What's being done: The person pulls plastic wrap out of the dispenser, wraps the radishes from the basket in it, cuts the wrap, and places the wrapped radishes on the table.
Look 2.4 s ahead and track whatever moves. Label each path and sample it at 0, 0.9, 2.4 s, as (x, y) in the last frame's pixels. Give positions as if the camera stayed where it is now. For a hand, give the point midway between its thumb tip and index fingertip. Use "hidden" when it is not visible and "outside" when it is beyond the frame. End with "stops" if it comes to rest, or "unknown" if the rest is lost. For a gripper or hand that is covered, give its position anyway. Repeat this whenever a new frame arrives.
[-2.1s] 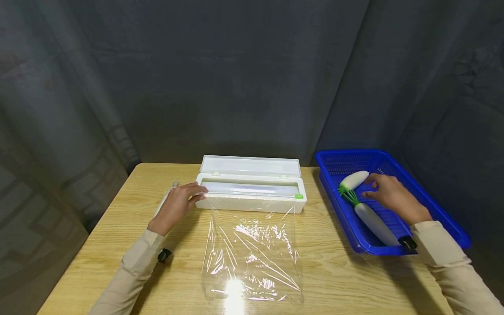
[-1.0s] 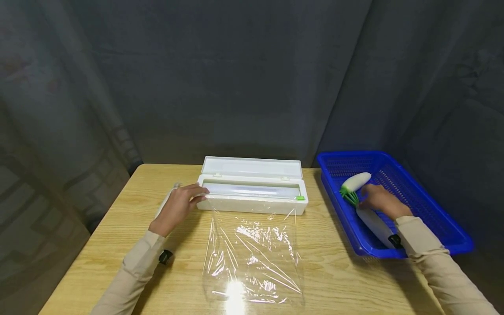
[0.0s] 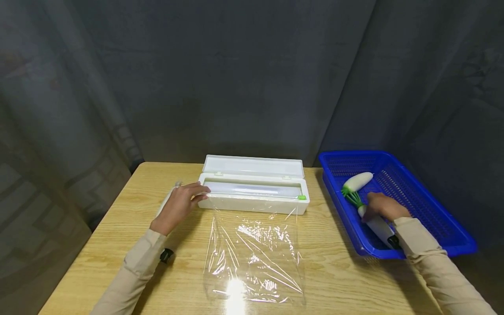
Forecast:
long white radish with green stalks: (376, 223) (378, 215) (372, 186)
right hand: (374, 217) (378, 211) (369, 184)

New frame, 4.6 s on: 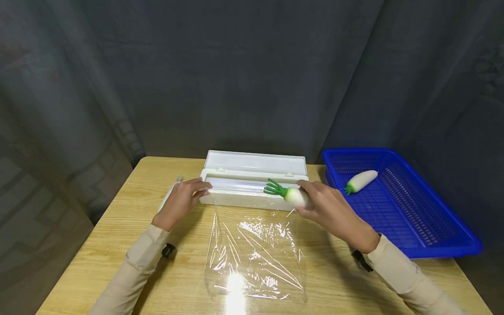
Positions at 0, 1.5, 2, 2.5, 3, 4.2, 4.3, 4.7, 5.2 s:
long white radish with green stalks: hidden (269, 229) (260, 236) (254, 247) (251, 254) (251, 259) stops

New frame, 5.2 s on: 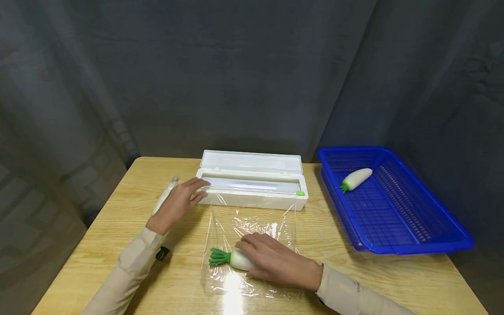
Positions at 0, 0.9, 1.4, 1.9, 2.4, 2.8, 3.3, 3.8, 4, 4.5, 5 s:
clear plastic wrap sheet: (251, 245) (251, 245) (251, 245) (253, 244) (252, 241) (253, 237) (253, 234) (253, 232) (253, 231) (252, 229) (251, 227)
long white radish with green stalks: (248, 261) (247, 260) (249, 260) (249, 260) (249, 259) (248, 258) (249, 255) (250, 253) (251, 252) (251, 249) (250, 247)
left hand: (209, 190) (235, 252) (240, 273) (241, 280) (237, 293) (234, 275) (232, 264) (231, 257) (229, 254) (225, 243) (224, 231)
right hand: (242, 265) (257, 291) (261, 297) (261, 291) (261, 282) (262, 270) (267, 261) (279, 249) (285, 245) (286, 238) (282, 236)

